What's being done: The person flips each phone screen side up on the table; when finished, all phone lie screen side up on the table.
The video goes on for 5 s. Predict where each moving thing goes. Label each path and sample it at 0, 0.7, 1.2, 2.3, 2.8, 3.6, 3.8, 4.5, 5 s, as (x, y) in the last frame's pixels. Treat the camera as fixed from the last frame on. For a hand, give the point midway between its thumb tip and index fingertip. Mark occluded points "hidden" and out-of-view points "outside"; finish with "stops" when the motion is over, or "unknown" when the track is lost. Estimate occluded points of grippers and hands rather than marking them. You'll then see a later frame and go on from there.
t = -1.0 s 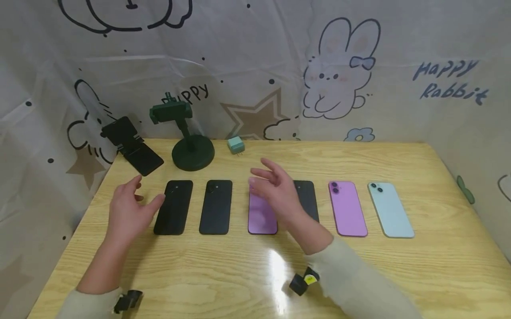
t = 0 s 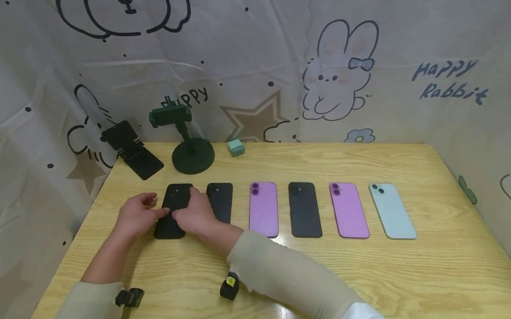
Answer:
black smartphone: (173, 211) (172, 211) (172, 208) (168, 201) (167, 201) (167, 206) (169, 205) (172, 210) (172, 212)
right hand: (185, 198) (188, 197) (186, 200) (170, 197) (165, 193) (180, 197) (185, 198) (187, 203) (188, 203)

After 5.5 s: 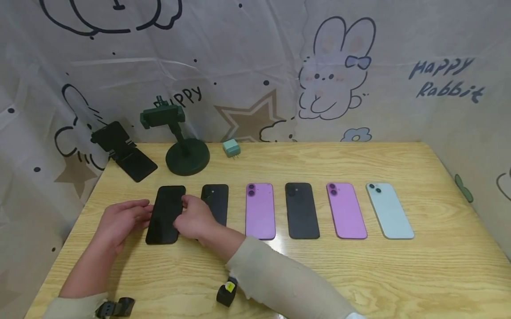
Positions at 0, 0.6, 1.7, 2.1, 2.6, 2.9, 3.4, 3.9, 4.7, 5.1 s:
black smartphone: (215, 207) (215, 207) (212, 213) (212, 213) (210, 209) (207, 206) (207, 203) (207, 203) (204, 202) (207, 208)
left hand: (151, 201) (156, 196) (202, 200) (199, 196) (202, 202) (198, 198) (204, 193) (206, 198) (194, 194) (197, 200)
right hand: (181, 207) (182, 209) (224, 200) (226, 197) (225, 201) (222, 202) (211, 197) (208, 192) (221, 193) (221, 198)

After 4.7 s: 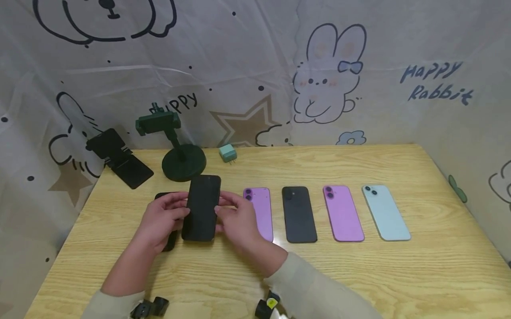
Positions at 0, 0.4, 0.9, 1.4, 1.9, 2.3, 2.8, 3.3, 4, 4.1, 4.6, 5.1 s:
black smartphone: (201, 207) (204, 213) stops
left hand: (191, 199) (193, 205) (195, 210) (193, 208) (193, 204) (193, 204) (204, 202) (240, 203) (246, 205) (246, 205) (246, 210) (246, 203)
right hand: (217, 198) (218, 203) (218, 205) (221, 207) (222, 206) (223, 205) (238, 205) (262, 202) (266, 199) (266, 200) (267, 205) (260, 207)

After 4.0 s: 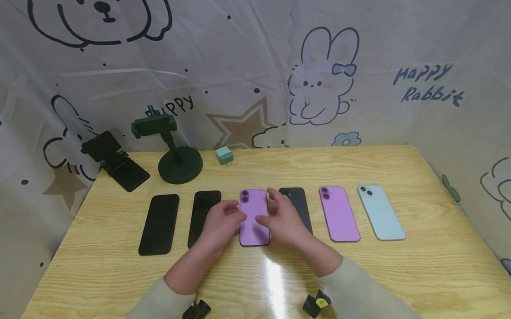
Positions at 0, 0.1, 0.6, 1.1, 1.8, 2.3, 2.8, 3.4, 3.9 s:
purple smartphone: (254, 217) (254, 217) (255, 217) (252, 217) (249, 210) (245, 212) (248, 208) (248, 213) (247, 215)
right hand: (262, 201) (262, 201) (263, 207) (256, 209) (247, 205) (245, 209) (261, 200) (261, 203) (263, 205)

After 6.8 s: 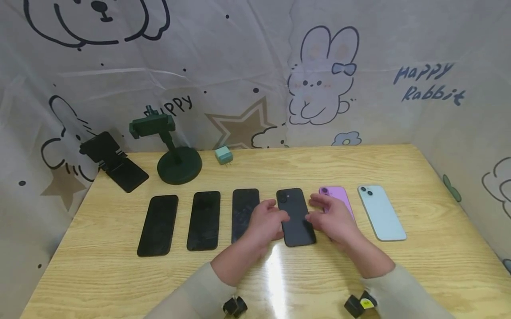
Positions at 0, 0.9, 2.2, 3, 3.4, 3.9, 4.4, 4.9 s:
black smartphone: (295, 217) (293, 211) (288, 208) (290, 211) (291, 213) (291, 215) (291, 215) (289, 212)
left hand: (281, 206) (283, 202) (289, 202) (276, 204) (278, 209) (278, 210) (278, 208) (292, 200)
right hand: (307, 204) (301, 210) (295, 204) (301, 205) (303, 204) (304, 206) (302, 209) (323, 204)

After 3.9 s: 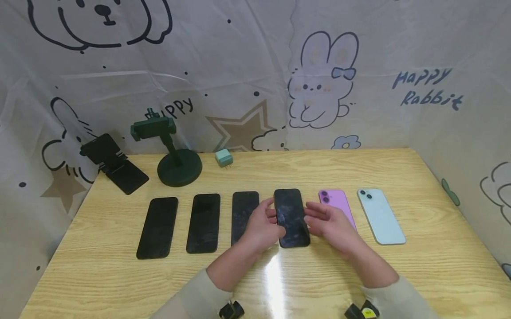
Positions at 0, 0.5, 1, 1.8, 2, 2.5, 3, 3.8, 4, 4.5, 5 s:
left hand: (278, 213) (278, 211) (292, 203) (330, 210) (329, 208) (329, 205) (333, 202) (331, 198) (328, 197) (321, 203) (322, 208)
right hand: (304, 209) (302, 211) (323, 207) (343, 208) (343, 206) (347, 206) (344, 206) (344, 205) (343, 203) (351, 202) (348, 204)

